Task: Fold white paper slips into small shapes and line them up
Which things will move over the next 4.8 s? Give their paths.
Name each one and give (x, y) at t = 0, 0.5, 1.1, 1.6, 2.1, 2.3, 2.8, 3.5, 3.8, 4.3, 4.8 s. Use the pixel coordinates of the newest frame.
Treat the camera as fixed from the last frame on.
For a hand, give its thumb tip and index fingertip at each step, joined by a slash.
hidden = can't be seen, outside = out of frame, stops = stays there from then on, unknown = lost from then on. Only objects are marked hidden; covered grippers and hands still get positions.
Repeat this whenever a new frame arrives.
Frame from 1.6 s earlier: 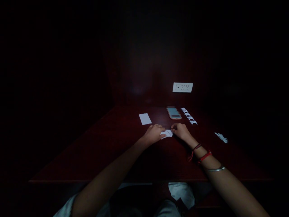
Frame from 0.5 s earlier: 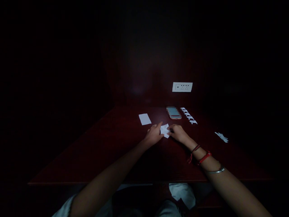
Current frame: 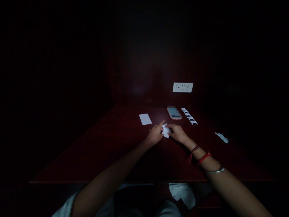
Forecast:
left hand: (163, 134)/(164, 121) (164, 134)/(165, 120) (164, 134)/(168, 126) (165, 134)/(167, 131) (165, 135)/(167, 128) (165, 135)/(166, 122) (164, 134)/(167, 123) (165, 135)/(167, 132) (165, 136)/(167, 131) (164, 126)/(165, 124) (166, 126)/(165, 122)
right hand: (169, 133)/(165, 127) (169, 132)/(167, 126) (171, 131)/(167, 126) (170, 128)/(168, 126) (171, 129)/(170, 127) (171, 129)/(169, 128) (171, 129)/(169, 129) (170, 131)/(169, 129) (170, 131)/(169, 128) (170, 127)/(168, 123) (170, 125)/(169, 124)

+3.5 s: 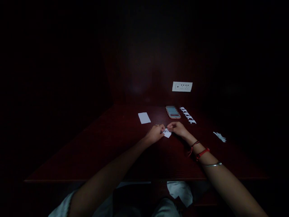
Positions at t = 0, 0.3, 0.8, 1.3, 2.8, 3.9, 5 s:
white paper slip: (167, 133) (168, 133) (165, 127) (165, 124) (164, 126) stops
left hand: (163, 134)/(166, 130) (164, 135)/(166, 130) (162, 124)/(163, 122) (164, 125)/(164, 120) (164, 125)/(165, 122) (165, 126)/(165, 117) (165, 126)/(164, 114)
right hand: (169, 129)/(168, 128) (169, 130)/(168, 127) (169, 126)/(167, 121) (169, 123)/(168, 123) (168, 124)/(167, 125) stops

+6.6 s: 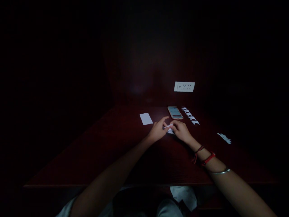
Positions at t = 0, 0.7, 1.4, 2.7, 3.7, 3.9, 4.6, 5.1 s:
white paper slip: (170, 128) (171, 127) (168, 130) (168, 129) (167, 128) (167, 128) (169, 135) (169, 137)
left hand: (168, 128)/(170, 118) (169, 130)/(168, 119) (166, 128)/(168, 119) (164, 127)/(169, 113) (166, 125)/(168, 116) (166, 124)/(166, 116) (167, 136)/(168, 136) (164, 139)/(168, 140)
right hand: (171, 126)/(170, 127) (174, 125)/(173, 125) (171, 127)/(170, 128) (175, 127)/(174, 128) (172, 126)/(171, 127) (172, 126)/(171, 127) (174, 130)/(172, 131) (173, 136)/(172, 136)

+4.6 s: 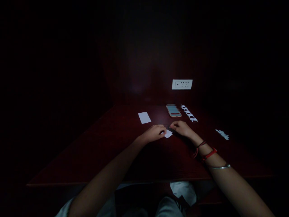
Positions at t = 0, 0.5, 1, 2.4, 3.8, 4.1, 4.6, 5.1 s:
left hand: (166, 134)/(167, 135) (162, 137)/(166, 138) (159, 138)/(167, 135) (161, 137)/(168, 134) stops
right hand: (172, 128)/(170, 130) (171, 134)/(171, 134) (171, 134)/(170, 134) (171, 133)/(169, 135) (171, 134)/(168, 135) (172, 135)/(169, 135) (173, 135)/(171, 137) (174, 135)/(169, 134)

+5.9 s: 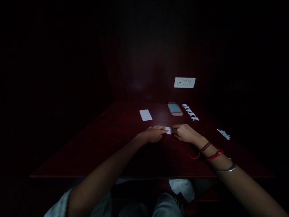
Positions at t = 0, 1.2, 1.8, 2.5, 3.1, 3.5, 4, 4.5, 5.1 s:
right hand: (175, 134)/(173, 134) (175, 133)/(169, 132) (176, 131)/(170, 129) (172, 133)/(169, 132) (173, 129)/(172, 130) (173, 129)/(173, 130) (173, 128)/(173, 129) (176, 133)/(170, 133) (176, 134)/(169, 133)

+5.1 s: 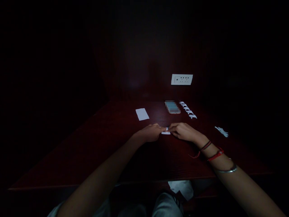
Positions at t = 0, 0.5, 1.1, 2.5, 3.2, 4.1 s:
left hand: (159, 133)/(168, 131) (159, 134)/(167, 132) (159, 133)/(168, 132) (165, 134)/(166, 131) (164, 131)/(164, 130) (164, 133)/(168, 133)

